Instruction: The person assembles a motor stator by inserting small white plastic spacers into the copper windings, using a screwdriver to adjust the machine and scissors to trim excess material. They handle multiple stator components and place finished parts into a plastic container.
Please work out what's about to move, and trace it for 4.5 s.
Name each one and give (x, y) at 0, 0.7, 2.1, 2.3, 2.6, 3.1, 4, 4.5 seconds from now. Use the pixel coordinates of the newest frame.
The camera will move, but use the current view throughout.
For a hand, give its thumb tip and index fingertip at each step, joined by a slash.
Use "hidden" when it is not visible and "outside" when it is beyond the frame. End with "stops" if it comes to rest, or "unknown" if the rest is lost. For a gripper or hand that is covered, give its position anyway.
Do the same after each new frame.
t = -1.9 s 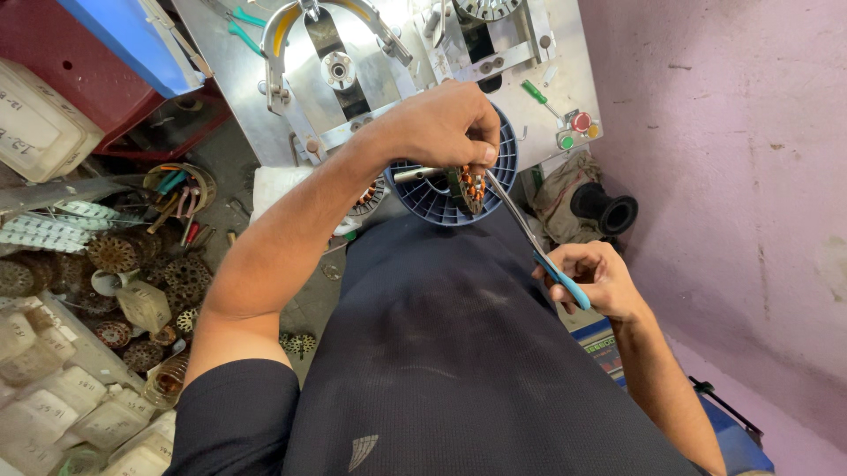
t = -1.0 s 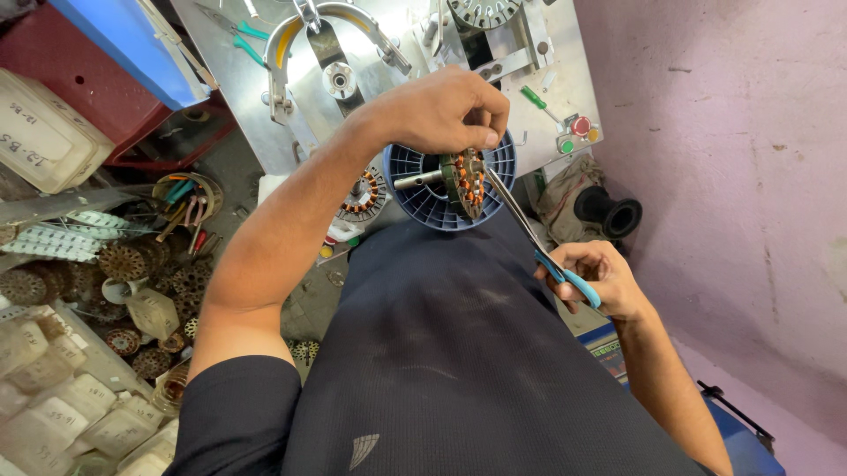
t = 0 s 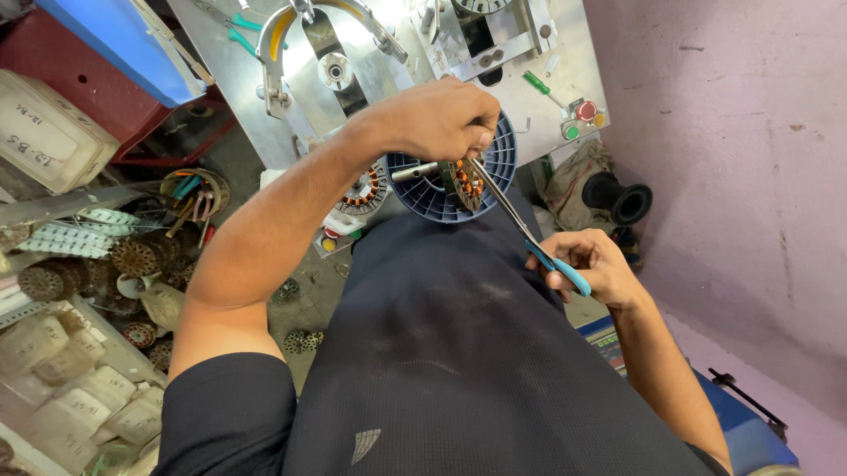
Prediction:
blue-handled scissors: (532, 241) (528, 237) (600, 153) (616, 134) (645, 96) (623, 47) (565, 45) (565, 45)
green-edged copper-wound stator: (464, 181) (466, 181) (447, 143) (447, 143) (447, 143) (447, 143) (455, 147) (444, 148)
right hand: (549, 284)/(537, 267) (541, 278)/(532, 262) (598, 180)/(592, 174) (622, 154)/(619, 152) (642, 128)/(637, 128) (616, 77)/(627, 74) (518, 100)/(516, 78) (450, 206)/(453, 131)

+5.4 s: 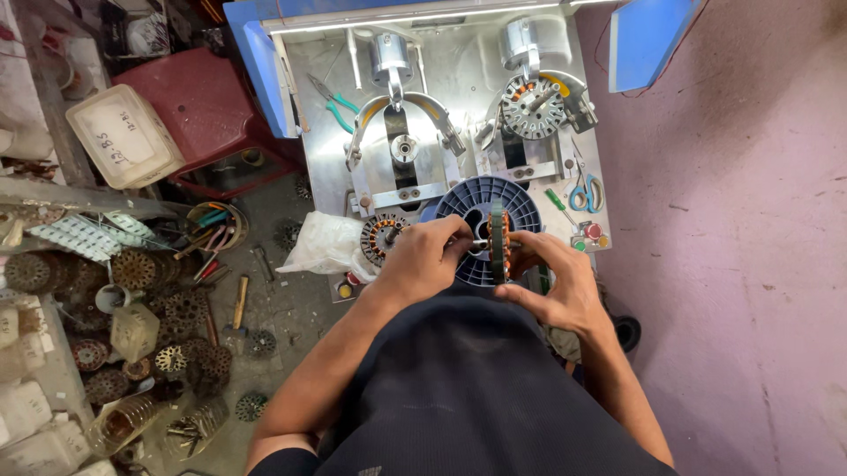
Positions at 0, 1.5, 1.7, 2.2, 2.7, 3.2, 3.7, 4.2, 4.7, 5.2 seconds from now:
green-edged copper-wound stator: (498, 245) (505, 232) (516, 229) (527, 238) (498, 241) (493, 223) (496, 223) (241, 201) (197, 149) hidden
left hand: (468, 244)/(467, 239) (480, 237)/(477, 233) (485, 240)/(484, 233) (507, 262)/(517, 250) (505, 256)/(524, 235) (479, 236)/(471, 204) (463, 252)/(446, 238) (303, 331)/(292, 326) outside (268, 362)/(260, 364)
right hand: (497, 294)/(510, 236) (563, 243)/(567, 234) (525, 250)/(538, 209) (557, 265)/(538, 240) (527, 241)/(532, 219) (510, 249)/(513, 213) (505, 226)/(504, 210) (227, 185)/(234, 179) (191, 135)/(190, 133) (155, 145)/(158, 147)

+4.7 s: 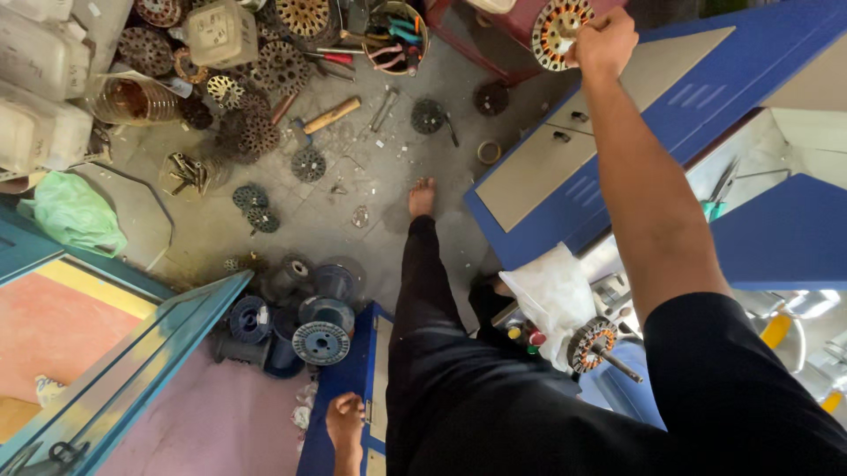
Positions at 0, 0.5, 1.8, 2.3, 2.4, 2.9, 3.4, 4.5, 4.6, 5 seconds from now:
green-edged copper-wound stator: (564, 33) hidden hidden hidden hidden hidden hidden hidden outside outside
dark grey copper-wound stator: (592, 345) (592, 345) (689, 371) (738, 451) (725, 438) (697, 426) (706, 430) stops
white plastic bag: (551, 294) (551, 294) (551, 294) (551, 294) (551, 294) (551, 294) (551, 294) (582, 305) (576, 324) (527, 313)
left hand: (359, 389)/(353, 384) (408, 259)/(397, 248) (670, 349)/(654, 332) (715, 412)/(703, 406) (703, 397)/(692, 395) (685, 390)/(655, 403) (652, 399)/(631, 396) (587, 334)/(586, 326) (587, 340)/(584, 329) (551, 322)/(542, 316)
right hand: (590, 26)/(593, 26) (577, 8)/(572, 10) (712, 471)/(717, 453) (723, 474)/(729, 459) (710, 456)/(714, 448) (745, 442)/(747, 433) (737, 330)/(793, 327) outside outside outside

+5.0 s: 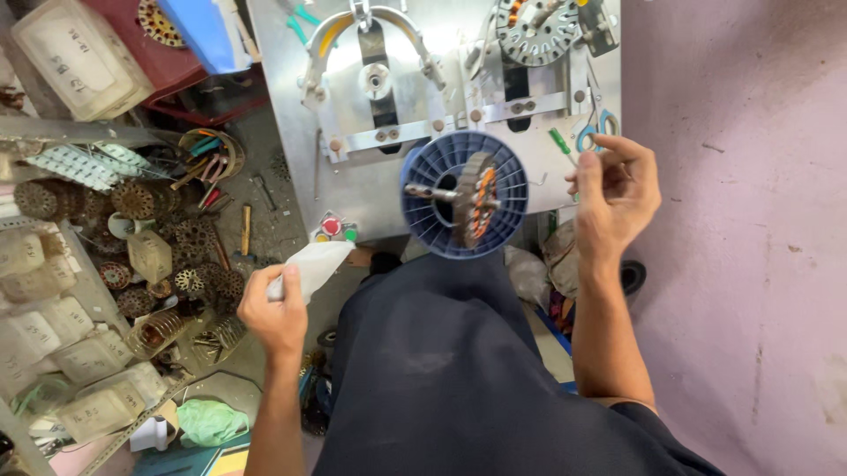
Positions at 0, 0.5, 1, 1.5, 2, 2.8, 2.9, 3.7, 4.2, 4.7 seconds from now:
white plastic bag: (314, 267) (354, 277) (366, 262) (356, 253) (283, 297) (102, 303) (75, 296) (79, 136) (32, 183) (32, 183)
left hand: (291, 266)/(285, 270) (335, 267)/(327, 275) (348, 261)/(341, 268) (332, 258)/(327, 265) (264, 301)/(253, 290) (260, 311)/(257, 314) (287, 315)/(284, 319) (296, 383)/(303, 384) (307, 411)/(308, 409) (290, 399)/(296, 401)
right hand: (587, 155)/(600, 141) (501, 60)/(574, 6) (488, 49)/(562, 2) (524, 57)/(584, 1) (389, 211)/(404, 209) (183, 261)/(179, 247) (158, 254)/(152, 239) (110, 79)/(114, 79) (233, 257)/(230, 256) (259, 279)/(263, 277)

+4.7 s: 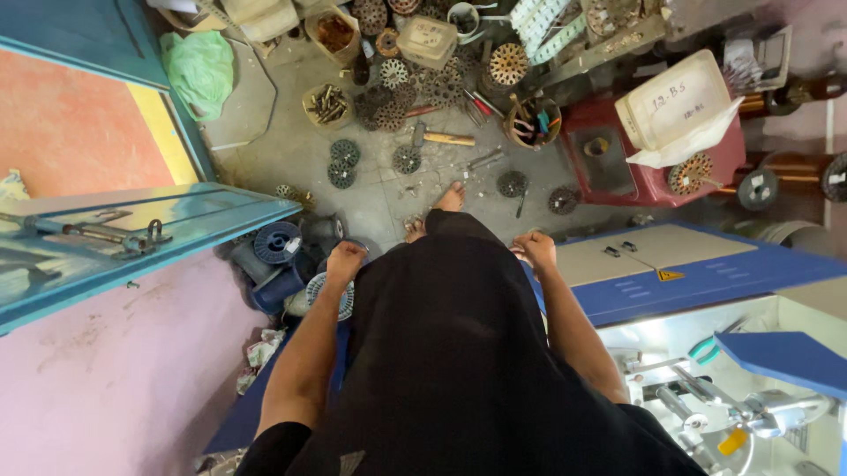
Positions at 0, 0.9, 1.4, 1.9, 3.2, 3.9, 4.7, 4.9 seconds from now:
lidded plastic spacer container marked 15-SS: hidden hidden hidden hidden hidden hidden (435, 113) (450, 158)
left hand: (369, 243)/(362, 244) (553, 259)/(547, 258) unknown
right hand: (510, 231)/(510, 233) (567, 367)/(551, 365) (541, 327)/(523, 323) (551, 261)/(544, 260) (431, 43)/(434, 45) outside (455, 130)/(475, 129) (502, 180)/(512, 201)

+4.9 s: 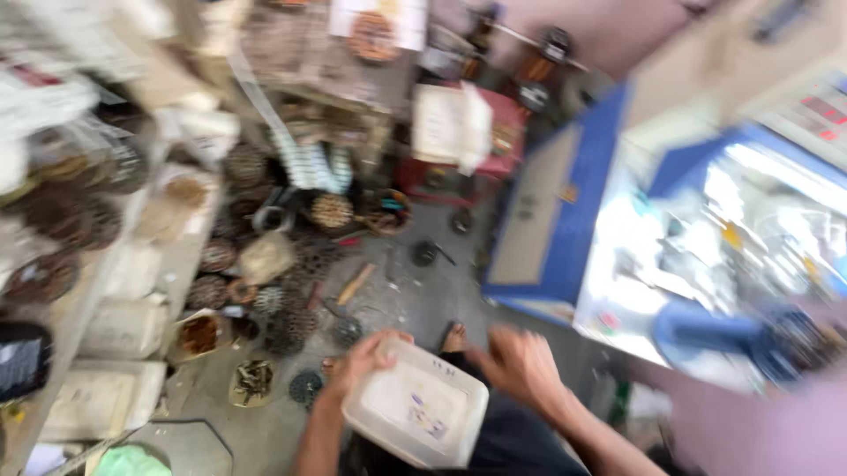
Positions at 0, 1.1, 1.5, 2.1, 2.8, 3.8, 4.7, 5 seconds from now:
lidded plastic spacer container marked 15-SS: (416, 403) outside outside outside outside outside outside outside
left hand: (402, 364)/(414, 337) outside outside outside outside outside/(790, 274) outside outside
right hand: (472, 357)/(500, 359) outside outside outside outside outside (841, 288)/(833, 261) outside

